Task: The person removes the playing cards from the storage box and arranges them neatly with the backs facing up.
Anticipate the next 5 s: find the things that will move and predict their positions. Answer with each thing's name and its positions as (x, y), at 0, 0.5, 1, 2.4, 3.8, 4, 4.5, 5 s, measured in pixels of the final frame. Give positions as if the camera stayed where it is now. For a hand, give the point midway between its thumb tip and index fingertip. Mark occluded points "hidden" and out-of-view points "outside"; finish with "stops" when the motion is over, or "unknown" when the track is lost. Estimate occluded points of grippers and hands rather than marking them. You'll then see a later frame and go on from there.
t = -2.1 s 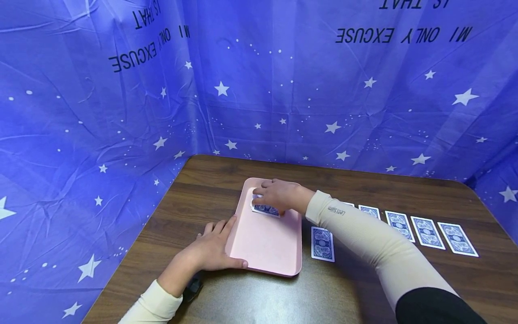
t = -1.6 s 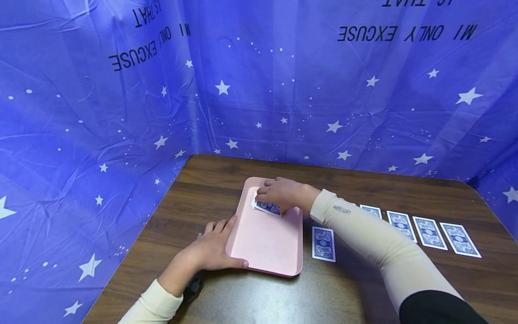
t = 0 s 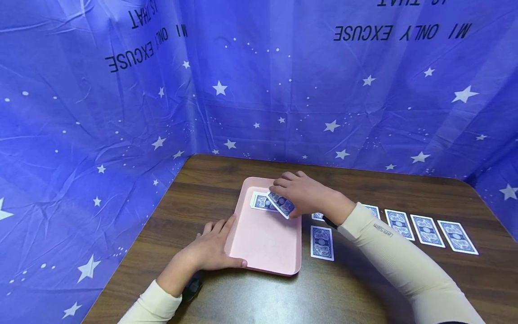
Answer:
blue-backed playing card: (281, 204) (297, 207) (318, 211) (350, 244) (349, 248) stops
right hand: (279, 205) (295, 208) (315, 211) (348, 247) (347, 253) (347, 252) (346, 251) (341, 244)

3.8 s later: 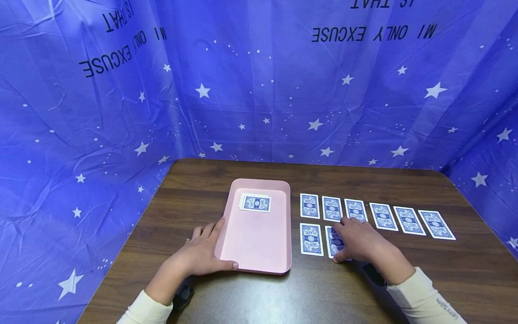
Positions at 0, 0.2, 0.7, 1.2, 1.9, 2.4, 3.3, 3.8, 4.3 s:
right hand: (334, 247) (334, 247) (333, 246) (329, 239) (308, 214) (286, 207) (261, 206) (257, 206) (256, 206)

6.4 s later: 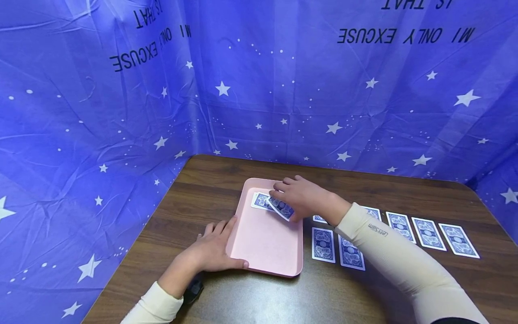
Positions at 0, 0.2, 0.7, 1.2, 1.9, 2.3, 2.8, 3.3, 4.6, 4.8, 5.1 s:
blue-backed playing card: (281, 208) (286, 208) (299, 206) (321, 214) (352, 227) (368, 238) (381, 250) (381, 254) stops
right hand: (279, 209) (284, 208) (296, 206) (317, 213) (349, 227) (363, 239) (376, 253) (376, 256) stops

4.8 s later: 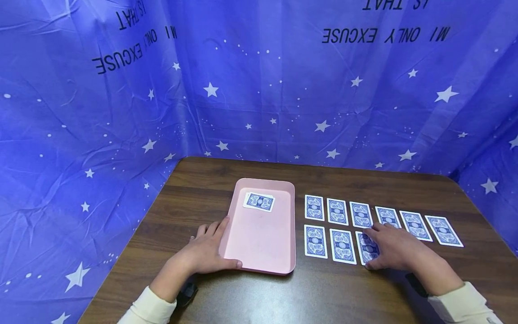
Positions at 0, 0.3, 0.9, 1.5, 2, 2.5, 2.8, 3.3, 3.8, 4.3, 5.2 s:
right hand: (366, 252) (366, 253) (365, 252) (367, 235) (342, 219) (310, 210) (295, 211) (278, 205) (267, 203) (261, 205) (257, 207)

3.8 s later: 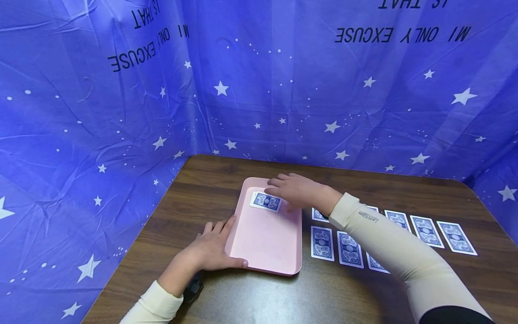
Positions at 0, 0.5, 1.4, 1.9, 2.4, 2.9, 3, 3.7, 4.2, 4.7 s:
right hand: (274, 203) (268, 205) (265, 207) (265, 209) (265, 209) (265, 210) (265, 210) (267, 208) (265, 208) (268, 205)

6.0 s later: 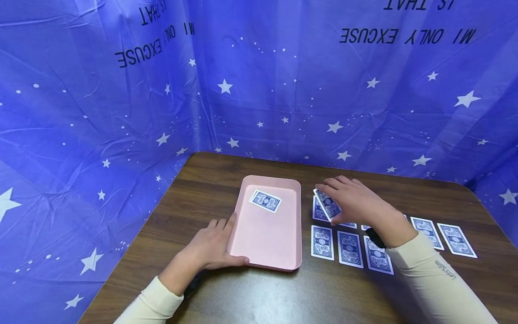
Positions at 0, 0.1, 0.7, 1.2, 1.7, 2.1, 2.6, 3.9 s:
blue-backed playing card: (328, 205) (335, 207) (367, 219) (389, 235) (408, 252) (413, 260) stops
right hand: (324, 205) (331, 207) (362, 220) (382, 236) (402, 255) (409, 264) stops

